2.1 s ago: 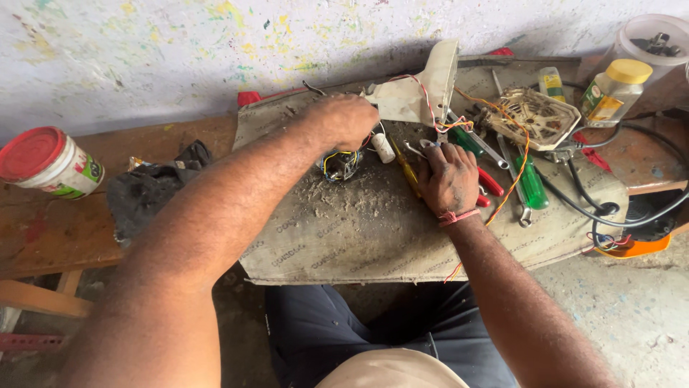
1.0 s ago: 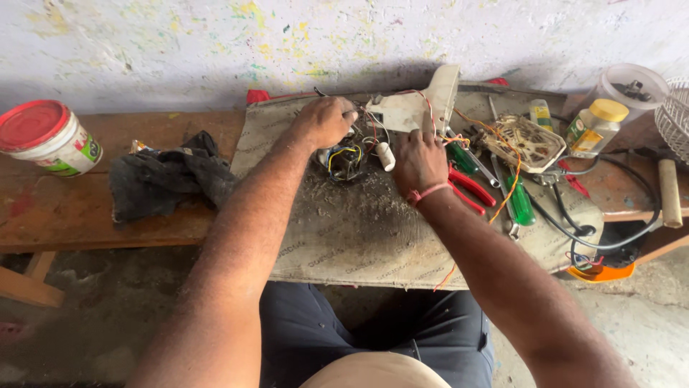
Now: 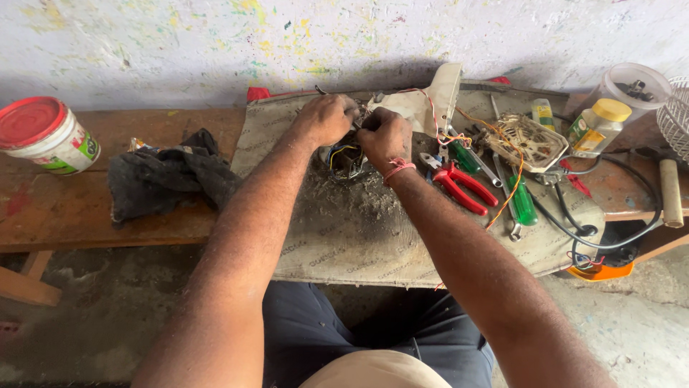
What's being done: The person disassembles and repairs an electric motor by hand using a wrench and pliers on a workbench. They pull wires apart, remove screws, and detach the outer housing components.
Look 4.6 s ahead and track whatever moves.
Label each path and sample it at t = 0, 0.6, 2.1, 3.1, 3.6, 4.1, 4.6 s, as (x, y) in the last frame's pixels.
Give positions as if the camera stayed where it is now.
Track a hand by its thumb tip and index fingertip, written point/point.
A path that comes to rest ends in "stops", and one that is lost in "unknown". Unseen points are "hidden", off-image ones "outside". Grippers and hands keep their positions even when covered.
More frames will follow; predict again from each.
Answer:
right hand: (367, 129)/(366, 127) (363, 126)/(367, 125) (360, 131)/(364, 128) (362, 127)/(366, 123) (345, 165)/(346, 160) (288, 188)/(284, 176) (350, 204)/(354, 199)

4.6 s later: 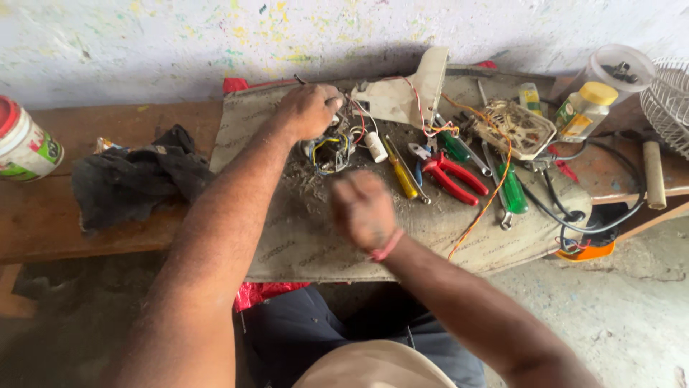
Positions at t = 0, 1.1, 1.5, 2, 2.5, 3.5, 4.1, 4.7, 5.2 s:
grey electric motor: (328, 145) (315, 129) (315, 129) (315, 129) (323, 131) (322, 137) (319, 140) (324, 129) (324, 128)
slim steel wrench: (408, 170) (397, 127) (367, 141) (347, 132) (349, 134) (345, 86) (327, 83) (345, 129) (344, 130)
left hand: (339, 102)/(338, 100) (322, 164)/(314, 151) (332, 175)/(335, 161) (312, 161)/(314, 151) (329, 152)/(316, 98) (324, 152)/(312, 102) (328, 147)/(312, 103) (331, 152)/(321, 104) (332, 144)/(318, 103)
right hand: (338, 198)/(342, 193) (408, 145)/(403, 130) (373, 153)/(362, 152) (355, 137)/(351, 129) (357, 139)/(351, 128) (341, 125)/(345, 116) (329, 119)/(339, 112) (353, 133)/(358, 126) (351, 131)/(352, 127)

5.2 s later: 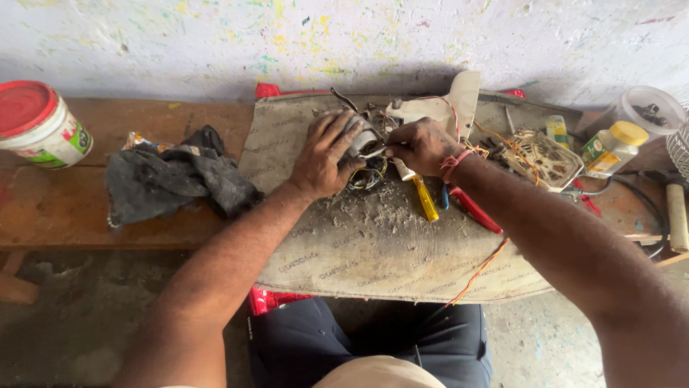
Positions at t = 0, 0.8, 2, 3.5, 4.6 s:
slim steel wrench: (382, 151) (306, 156) (396, 138) (437, 165) (437, 165)
left hand: (369, 164)/(359, 122) (363, 166)/(358, 122) (371, 166)/(364, 122) (359, 171)/(358, 154) (355, 178)/(360, 163)
right hand: (387, 152)/(388, 148) (336, 177)/(336, 174) (393, 144)/(395, 136) (445, 186)/(446, 178) (445, 183)/(447, 178)

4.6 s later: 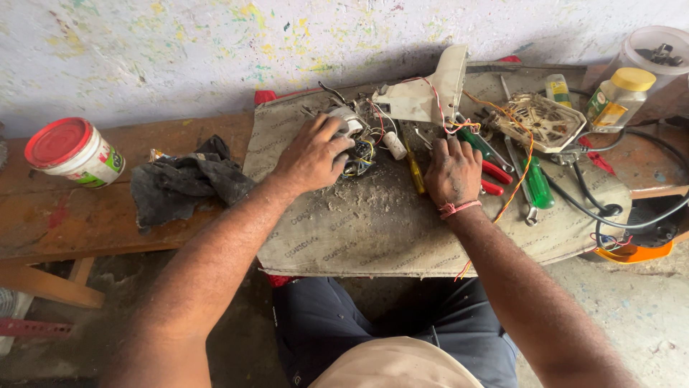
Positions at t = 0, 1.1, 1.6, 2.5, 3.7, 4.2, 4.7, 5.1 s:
left hand: (345, 161)/(346, 146) (351, 158)/(350, 147) (348, 153)/(349, 138) (310, 177)/(312, 173) (346, 152)/(346, 142) (346, 145)/(346, 131) (347, 139)/(340, 142) (344, 140)/(347, 130)

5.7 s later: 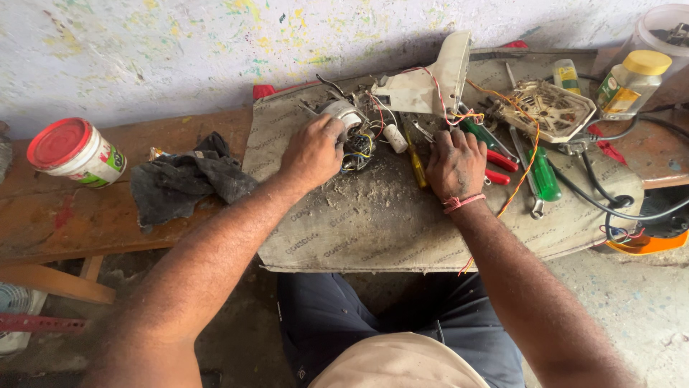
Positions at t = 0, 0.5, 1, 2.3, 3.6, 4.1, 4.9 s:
grey electric motor: (347, 129) (341, 129) (341, 129) (323, 124) stops
left hand: (339, 148)/(341, 135) (320, 152)/(326, 140) (303, 152)/(301, 134) (306, 155)/(304, 142) (270, 155)/(268, 145) (274, 154)/(273, 145) (393, 96)/(397, 73)
right hand: (433, 148)/(438, 141) (427, 148)/(433, 141) (366, 154)/(370, 137) (347, 143)/(348, 139) (310, 182)/(306, 168) (310, 180)/(311, 173) (425, 170)/(429, 165)

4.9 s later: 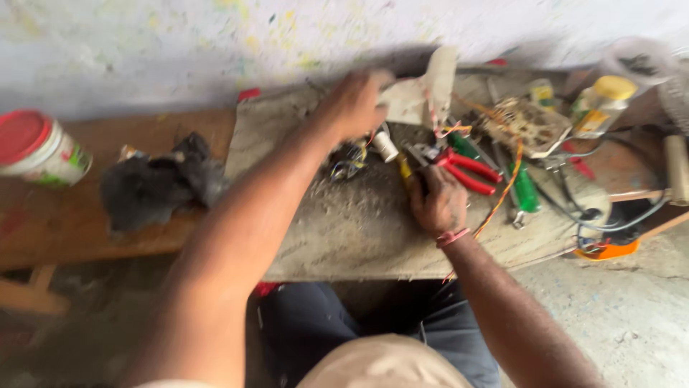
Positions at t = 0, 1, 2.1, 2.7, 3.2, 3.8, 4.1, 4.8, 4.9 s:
grey electric motor: (344, 154) (344, 154) (331, 157) (361, 129) (346, 124) (332, 137) stops
white L-shaped plastic housing with wires: (418, 97) (428, 96) (373, 29) (313, 14) (239, 68) (191, 134) (194, 167) stops
white cylindrical capacitor: (384, 145) (384, 145) (384, 145) (384, 145) (384, 145) (384, 145) (371, 145) (369, 136) (376, 132)
left hand: (386, 103)/(390, 80) (396, 102)/(403, 68) (359, 89)/(339, 26) (354, 68)/(332, 26) (287, 97)/(270, 76) (246, 128)/(249, 123) (249, 144)/(261, 140) (271, 177)/(270, 177) (271, 184)/(267, 185)
right hand: (415, 178)/(420, 173) (414, 178)/(417, 174) (323, 183)/(358, 151) (357, 152)/(388, 129) (346, 166)/(374, 127) (330, 193)/(335, 151) (372, 166)/(375, 138) (367, 146)/(370, 129) (374, 139)/(380, 126)

